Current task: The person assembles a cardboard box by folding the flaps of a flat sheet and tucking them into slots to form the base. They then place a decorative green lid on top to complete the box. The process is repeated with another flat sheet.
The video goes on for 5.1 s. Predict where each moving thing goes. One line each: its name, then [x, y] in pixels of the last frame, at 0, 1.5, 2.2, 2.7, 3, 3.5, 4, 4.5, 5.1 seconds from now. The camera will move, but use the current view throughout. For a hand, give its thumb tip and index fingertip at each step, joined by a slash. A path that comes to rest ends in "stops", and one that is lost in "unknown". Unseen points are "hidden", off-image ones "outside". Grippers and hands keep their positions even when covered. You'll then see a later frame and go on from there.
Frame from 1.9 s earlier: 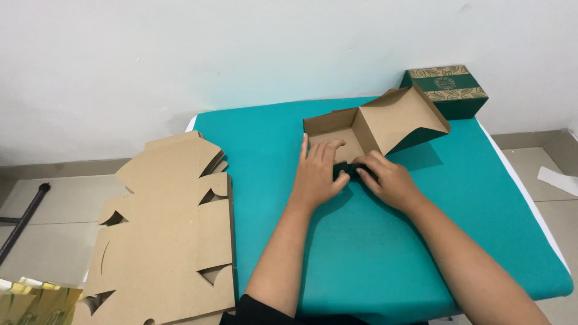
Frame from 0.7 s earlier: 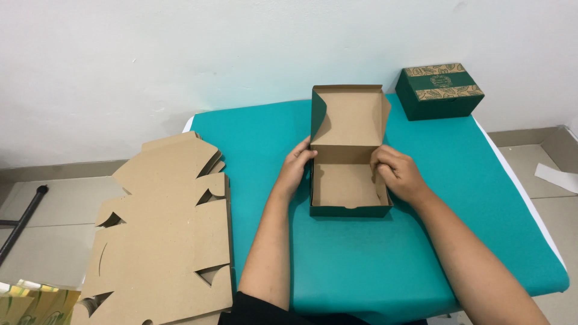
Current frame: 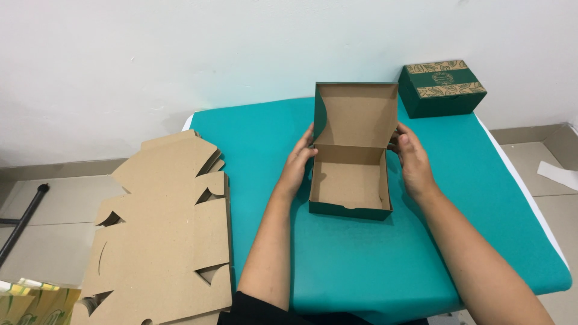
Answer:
green cardboard box with patterned lid: [352, 164] [347, 163] [346, 163] [346, 163] [347, 163] [346, 161] [351, 154] [350, 153] [347, 152]
left hand: [318, 150]/[315, 125] [308, 149]/[305, 123] [306, 150]/[309, 127] [307, 151]/[308, 127] [307, 151]/[308, 127] [310, 155]/[313, 126] [336, 172]/[313, 126] [341, 182]/[328, 135] [340, 179]/[324, 138]
right hand: [403, 132]/[392, 119] [382, 157]/[380, 121] [383, 158]/[378, 122] [385, 160]/[377, 126] [383, 163]/[373, 130] [379, 161]/[371, 132] [382, 155]/[372, 128] [376, 161]/[372, 129] [370, 165]/[364, 141]

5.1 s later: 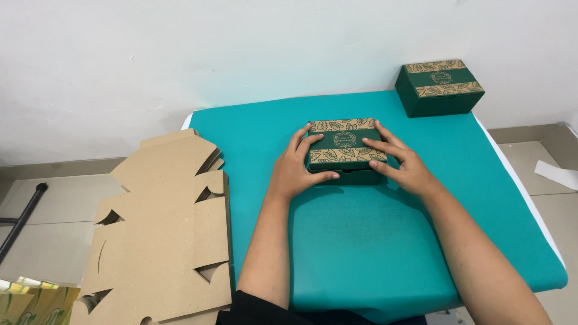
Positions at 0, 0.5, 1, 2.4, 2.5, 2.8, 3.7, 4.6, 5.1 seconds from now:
green cardboard box with patterned lid: [347, 151] [345, 152] [346, 141] [457, 64] stops
flat die-cut cardboard sheet: [158, 231] [158, 231] [158, 231] [158, 231] [158, 231] [158, 231] [160, 237] [241, 219] [343, 216]
left hand: [339, 178]/[323, 137] [334, 162]/[324, 142] [331, 150]/[308, 138] [421, 106]/[407, 88] [415, 127]/[409, 103] [293, 219]/[295, 191] outside/[122, 289] [216, 286]/[226, 272] [332, 278]/[341, 261]
right hand: [369, 164]/[364, 141] [371, 160]/[361, 149] [374, 159]/[388, 132] [498, 103]/[533, 63] [482, 104]/[509, 60] [304, 211]/[287, 178] [212, 308]/[204, 286] [306, 255]/[307, 258] [386, 260]/[393, 245]

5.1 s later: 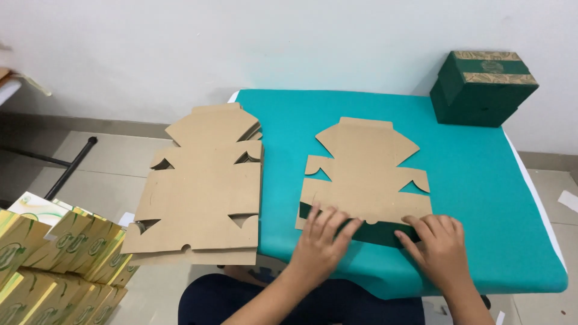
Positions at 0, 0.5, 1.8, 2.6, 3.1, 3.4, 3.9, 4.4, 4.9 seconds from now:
flat die-cut cardboard sheet: [366, 183] [367, 184] [366, 188] [367, 199] [366, 198] [366, 199] [366, 200] [369, 198] [374, 198]
left hand: [349, 231]/[359, 219] [375, 296]/[364, 236] [356, 279]/[335, 230] [382, 283]/[368, 230] [384, 286]/[366, 228] [379, 283]/[366, 230] [354, 275]/[325, 225] [358, 264]/[349, 252] [379, 261]/[364, 215]
right hand: [396, 234]/[405, 222] [366, 252]/[366, 242] [377, 245]/[367, 225] [383, 188]/[379, 178] [372, 226]/[371, 210] [374, 247]/[371, 232] [396, 255]/[402, 239] [395, 232]/[385, 219] [394, 210]/[388, 195]

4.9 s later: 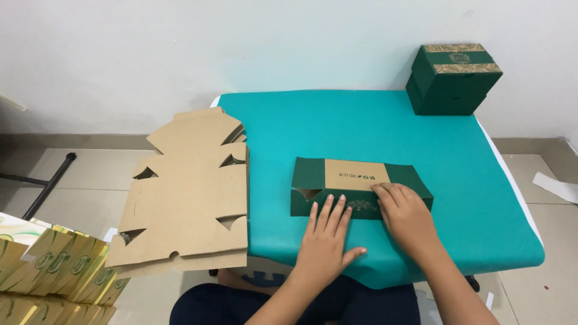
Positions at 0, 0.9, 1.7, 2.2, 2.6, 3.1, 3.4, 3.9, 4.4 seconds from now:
flat die-cut cardboard sheet: [358, 188] [354, 180] [361, 181] [411, 184] [399, 191] [388, 181] stops
left hand: [369, 251]/[351, 206] [355, 258]/[335, 215] [352, 279]/[340, 212] [329, 242]/[325, 203] [322, 239]/[328, 207] [293, 210]/[301, 198] [301, 210]/[303, 198] [302, 210]/[304, 200] [303, 199]/[291, 180]
right hand: [380, 200]/[373, 186] [401, 227]/[400, 217] [411, 171]/[410, 162] [388, 210]/[376, 202] [360, 258]/[355, 228] [369, 229]/[369, 200] [371, 229]/[370, 200] stops

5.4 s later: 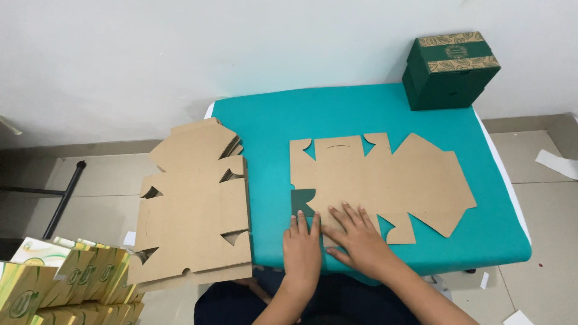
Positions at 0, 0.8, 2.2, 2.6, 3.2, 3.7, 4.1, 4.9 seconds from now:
left hand: [321, 242]/[316, 212] [319, 238]/[323, 211] [336, 236]/[321, 216] [387, 245]/[372, 213] [387, 248]/[371, 213] [388, 246]/[376, 209] [393, 238]/[386, 210] [400, 239]/[403, 213]
right hand: [326, 250]/[318, 226] [363, 207]/[358, 197] [398, 232]/[388, 215] [393, 211]/[397, 200] [389, 227]/[385, 213] [399, 236]/[397, 214] [430, 226]/[432, 216] [427, 221]/[428, 212]

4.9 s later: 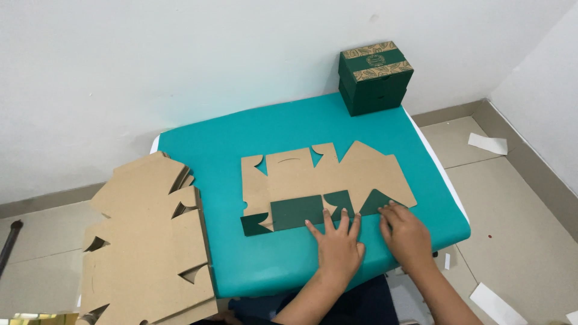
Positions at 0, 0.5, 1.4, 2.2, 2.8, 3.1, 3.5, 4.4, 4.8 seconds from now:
flat die-cut cardboard sheet: [325, 187] [325, 186] [323, 185] [330, 213] [315, 200] [329, 198] [329, 197] [330, 198] [326, 206]
left hand: [360, 240]/[358, 214] [361, 242]/[358, 214] [360, 242]/[359, 215] [338, 276]/[307, 242] [264, 250]/[233, 234] [274, 249]/[255, 231] [283, 252]/[262, 233] [302, 247]/[296, 220] [290, 243]/[292, 230]
right hand: [380, 218]/[380, 209] [384, 210]/[404, 188] [374, 159]/[370, 140] [379, 244]/[369, 227] [282, 255]/[293, 248] [272, 228]/[277, 216] [280, 240]/[271, 227] [304, 265]/[291, 235] [318, 253]/[306, 239]

